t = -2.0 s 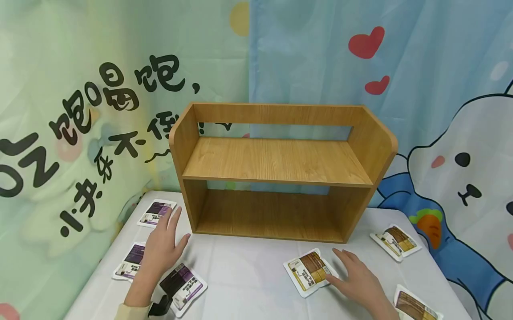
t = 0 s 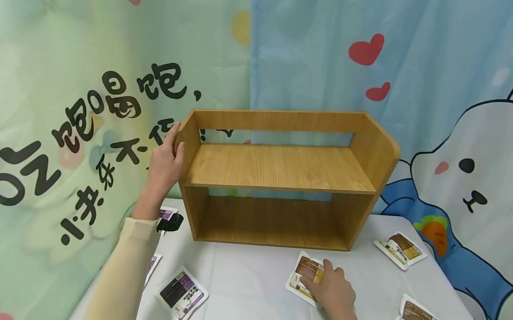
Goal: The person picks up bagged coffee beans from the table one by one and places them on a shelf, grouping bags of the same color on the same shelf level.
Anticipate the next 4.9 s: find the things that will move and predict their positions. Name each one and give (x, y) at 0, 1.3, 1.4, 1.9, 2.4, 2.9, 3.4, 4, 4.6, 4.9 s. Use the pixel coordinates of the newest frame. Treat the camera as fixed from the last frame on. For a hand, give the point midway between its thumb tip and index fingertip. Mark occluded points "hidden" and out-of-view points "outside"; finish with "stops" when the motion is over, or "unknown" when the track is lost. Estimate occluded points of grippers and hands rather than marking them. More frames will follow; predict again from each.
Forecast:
yellow and brown coffee bag: (309, 278) (279, 247) (275, 239) (257, 192) (243, 156) (228, 156) (223, 160) stops
right hand: (325, 263) (291, 231) (287, 226) (270, 181) (258, 147) (244, 145) (240, 151) (239, 154) (239, 153) (250, 151)

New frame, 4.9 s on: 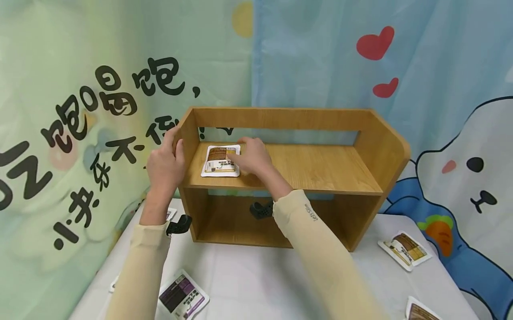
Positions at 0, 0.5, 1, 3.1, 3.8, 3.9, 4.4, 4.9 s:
yellow and brown coffee bag: (421, 312) (421, 312) hidden (387, 290) (311, 190) (302, 177) (276, 151) (272, 156)
right hand: (251, 149) (283, 175) (342, 227) (392, 272) (320, 177) (313, 167) (289, 142) (285, 147)

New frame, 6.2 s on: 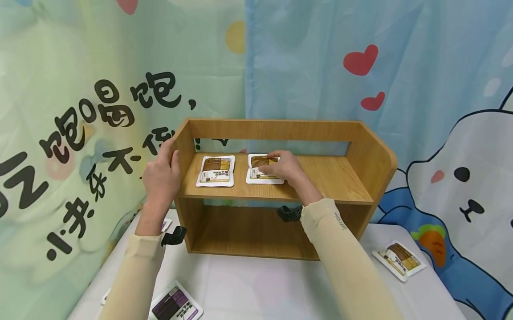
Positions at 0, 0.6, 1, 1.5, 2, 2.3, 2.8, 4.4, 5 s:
yellow and brown coffee bag: (399, 261) (399, 261) (399, 261) (399, 261) (399, 261) (399, 261) (397, 260) hidden (392, 270)
right hand: (279, 162) (280, 161) (287, 156) (330, 175) (388, 206) (409, 225) (414, 249) unknown

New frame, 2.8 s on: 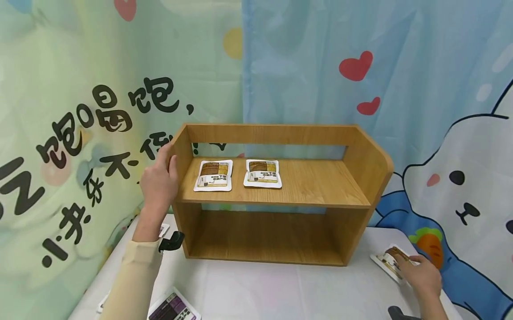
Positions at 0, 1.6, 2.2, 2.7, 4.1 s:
yellow and brown coffee bag: (395, 263) hidden (390, 274) (382, 260) (318, 170)

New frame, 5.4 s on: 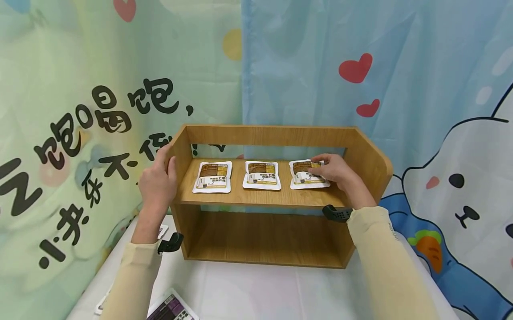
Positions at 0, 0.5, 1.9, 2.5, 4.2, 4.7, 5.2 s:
purple and black coffee bag: (172, 309) (172, 309) (172, 309) (172, 309) (174, 313) (179, 308) (191, 300)
left hand: (195, 151) (195, 151) (195, 151) (195, 150) (187, 304) (194, 298) (213, 281)
right hand: (323, 164) (324, 166) (367, 138) (385, 153) stops

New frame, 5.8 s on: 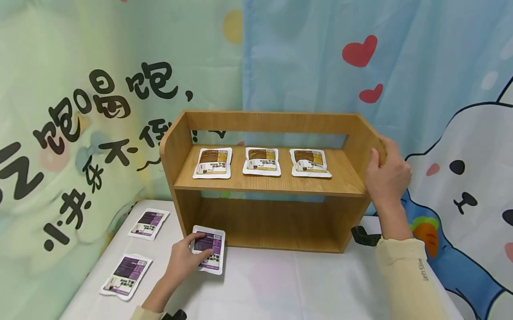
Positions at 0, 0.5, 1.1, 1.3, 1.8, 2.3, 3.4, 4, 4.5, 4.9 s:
purple and black coffee bag: (208, 250) (217, 226) (222, 217) (221, 218) stops
left hand: (229, 237) (237, 215) (242, 207) (240, 207) (239, 209) (238, 210) (238, 213) (230, 237) (190, 258) (160, 264)

